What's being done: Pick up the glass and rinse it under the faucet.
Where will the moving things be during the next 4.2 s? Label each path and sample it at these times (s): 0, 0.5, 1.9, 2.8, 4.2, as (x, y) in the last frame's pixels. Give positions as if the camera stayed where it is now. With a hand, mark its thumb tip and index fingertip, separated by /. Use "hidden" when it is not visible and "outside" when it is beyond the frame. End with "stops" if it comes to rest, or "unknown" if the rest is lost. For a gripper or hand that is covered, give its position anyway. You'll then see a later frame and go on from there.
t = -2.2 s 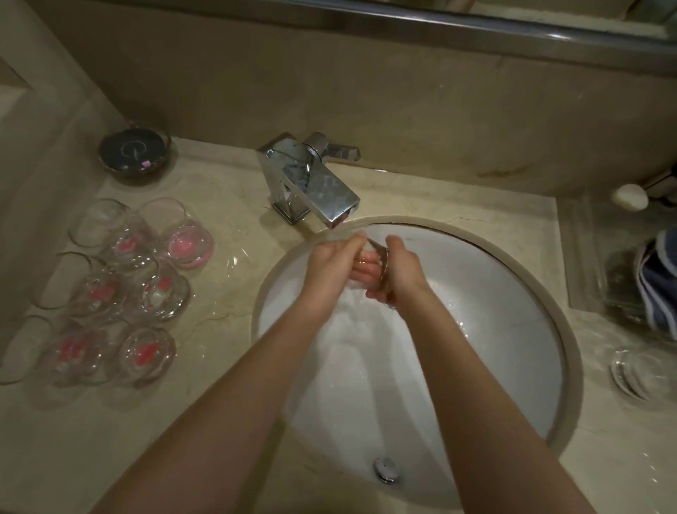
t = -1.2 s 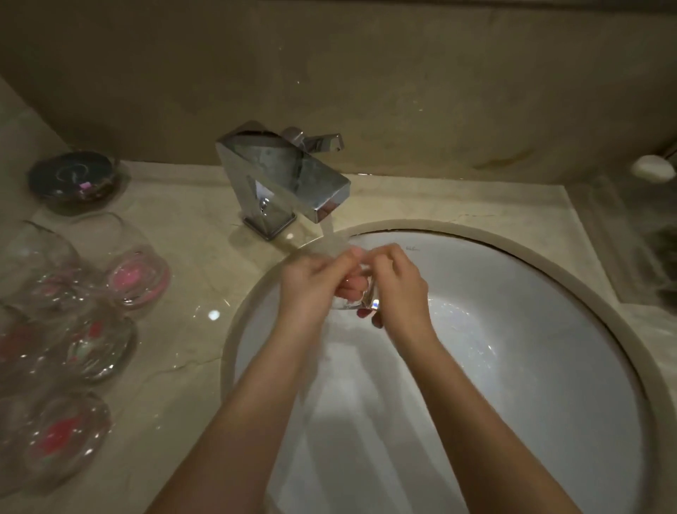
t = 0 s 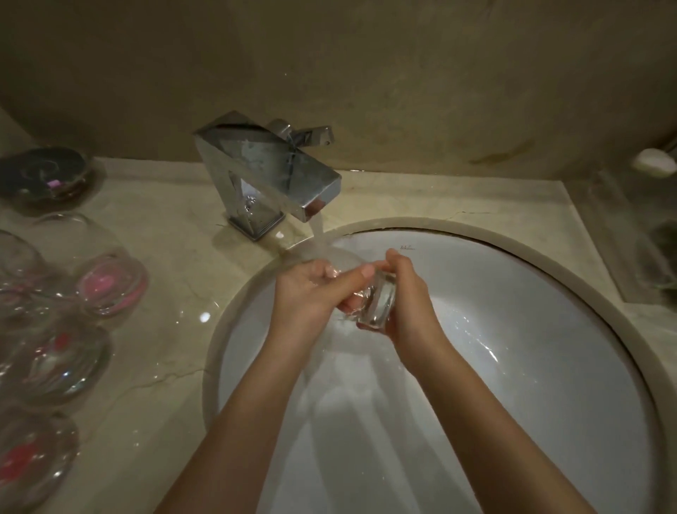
clear drinking glass: (362, 294) (346, 282) (335, 263) (341, 281) (323, 296)
left hand: (370, 267)/(346, 282) (382, 277)/(330, 237) (340, 236)/(315, 228) (345, 240)/(316, 234) (352, 311)/(305, 256)
right hand: (380, 259)/(357, 271) (362, 259)/(327, 269) (353, 227)/(332, 249) (352, 237)/(346, 259) (331, 124)/(324, 113)

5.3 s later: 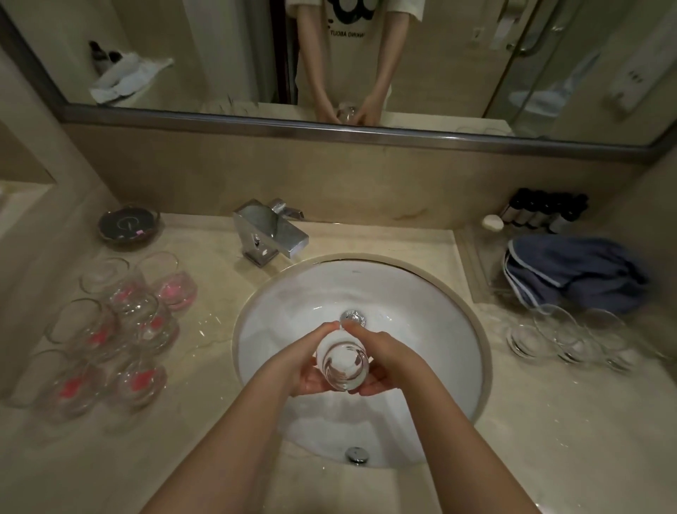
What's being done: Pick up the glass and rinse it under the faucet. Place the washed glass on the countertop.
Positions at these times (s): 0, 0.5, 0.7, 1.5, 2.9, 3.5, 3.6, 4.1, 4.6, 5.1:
clear drinking glass: (344, 361) (400, 354) (479, 362) outside outside hidden hidden hidden hidden hidden
clear drinking glass: (129, 379) (129, 379) (129, 379) (129, 379) (129, 379) (129, 379) (129, 379) (129, 379) (143, 362) (208, 361)
left hand: (348, 325)/(347, 354) (409, 327)/(395, 329) (494, 360)/(469, 322) (671, 426)/outside (622, 428)/(611, 375) (216, 393)/(207, 351) (146, 408)/(139, 373) (42, 427)/(46, 384) (110, 396)/(121, 338) (197, 386)/(190, 332)
right hand: (341, 320)/(345, 356) (408, 326)/(399, 329) (485, 353)/(488, 325) (673, 428)/outside (601, 450)/(610, 431) (215, 388)/(214, 348) (152, 403)/(146, 365) (83, 404)/(74, 364) (130, 398)/(126, 342) (202, 387)/(196, 327)

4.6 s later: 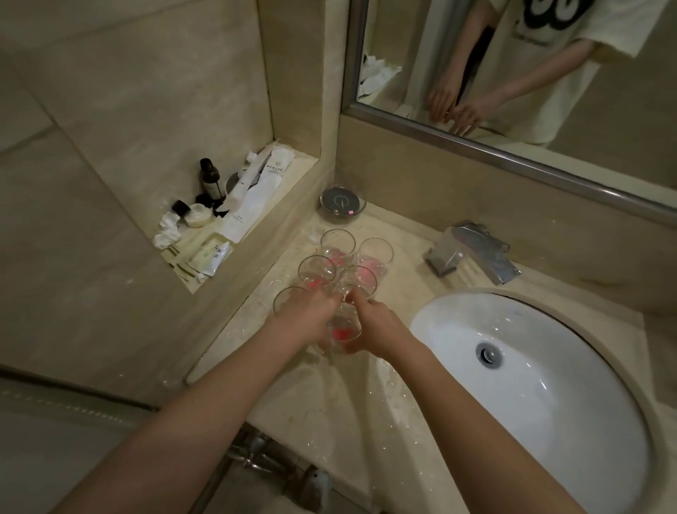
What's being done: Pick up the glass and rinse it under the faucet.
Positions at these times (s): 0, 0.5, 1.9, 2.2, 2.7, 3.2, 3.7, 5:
clear drinking glass: (343, 321) (401, 344) (475, 309) (477, 315) (485, 319) (487, 317) (494, 323) (481, 321)
left hand: (329, 340)/(341, 297) (404, 364)/(402, 317) (504, 322)/(480, 288) (499, 318)/(484, 297) (504, 305)/(505, 311) (506, 299)/(507, 305) (513, 310)/(514, 310) (508, 303)/(489, 302)
right hand: (342, 347)/(346, 302) (411, 367)/(411, 315) (504, 244)/(500, 241) (505, 296)/(472, 322) (504, 305)/(495, 308) (512, 304)/(497, 310) (517, 304)/(495, 320) (508, 316)/(484, 323)

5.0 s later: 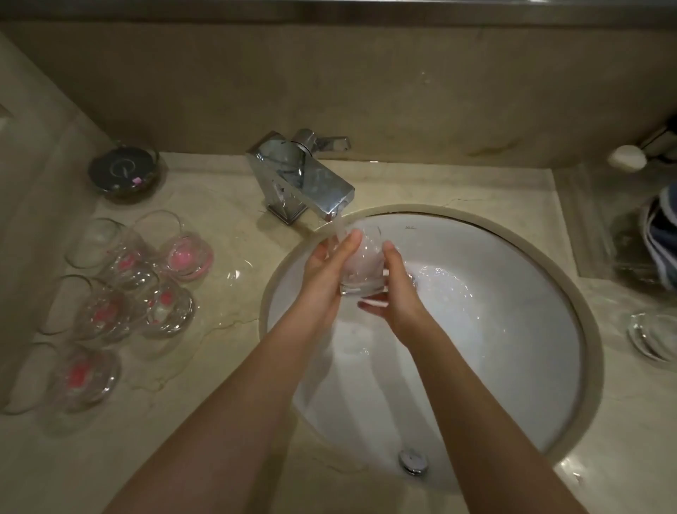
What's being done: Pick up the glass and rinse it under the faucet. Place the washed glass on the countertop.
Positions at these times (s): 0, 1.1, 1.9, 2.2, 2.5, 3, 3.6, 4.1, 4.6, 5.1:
clear drinking glass: (361, 260) (349, 256) (344, 264) (348, 271) (360, 287) (382, 342) (501, 404) outside outside outside
left hand: (364, 234)/(358, 234) (344, 223)/(348, 237) (366, 274)/(332, 229) (369, 284)/(337, 237) (379, 286)/(342, 260) (391, 306)/(393, 337) (530, 444)/(506, 351) outside outside outside
right hand: (381, 246)/(363, 263) (361, 223)/(347, 243) (344, 144)/(346, 131) (348, 157)/(349, 139) (383, 245)/(375, 237) (382, 307)/(379, 333) (528, 434)/(534, 364) outside outside outside

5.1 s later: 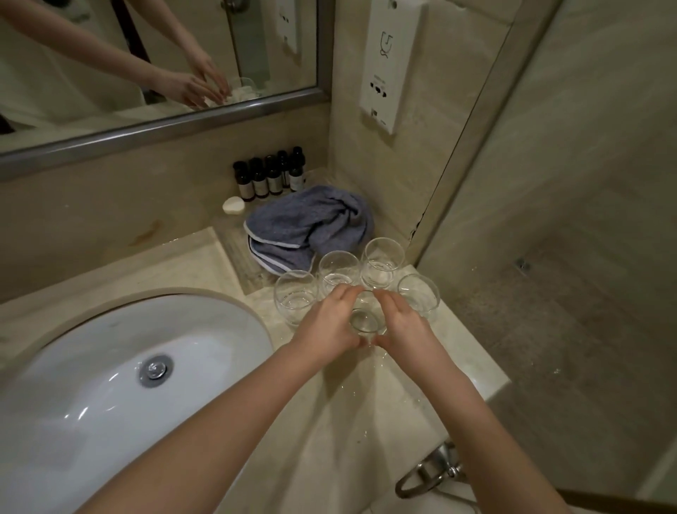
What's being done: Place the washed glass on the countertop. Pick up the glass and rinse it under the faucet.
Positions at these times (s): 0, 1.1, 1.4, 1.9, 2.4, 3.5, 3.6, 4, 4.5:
clear drinking glass: (367, 315) hidden hidden hidden hidden hidden hidden hidden (184, 363)
clear drinking glass: outside outside outside outside outside outside outside outside (11, 395)
left hand: (370, 341)/(363, 283) outside outside outside outside outside (1, 428)/outside outside outside
right hand: (372, 337)/(373, 286) outside outside outside outside outside outside outside (5, 364)/(18, 397)

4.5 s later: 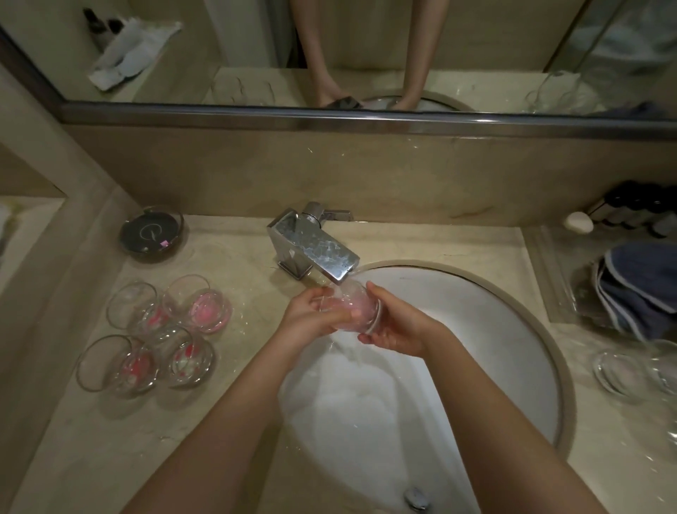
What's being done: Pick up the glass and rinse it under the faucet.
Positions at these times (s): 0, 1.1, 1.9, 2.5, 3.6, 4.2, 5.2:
clear drinking glass: (353, 307) (368, 303) (365, 307) (366, 307) (375, 310) (372, 311) (357, 314)
left hand: (360, 319)/(337, 292) (367, 291)/(374, 291) (368, 296)/(377, 292) (368, 300)/(375, 292) (380, 296)/(381, 296) (379, 297)/(378, 296) (359, 283)/(358, 287)
right hand: (363, 283)/(346, 308) (381, 280)/(370, 302) (374, 295)/(368, 305) (379, 290)/(371, 309) (384, 283)/(371, 307) (378, 293)/(370, 300) (371, 282)/(360, 295)

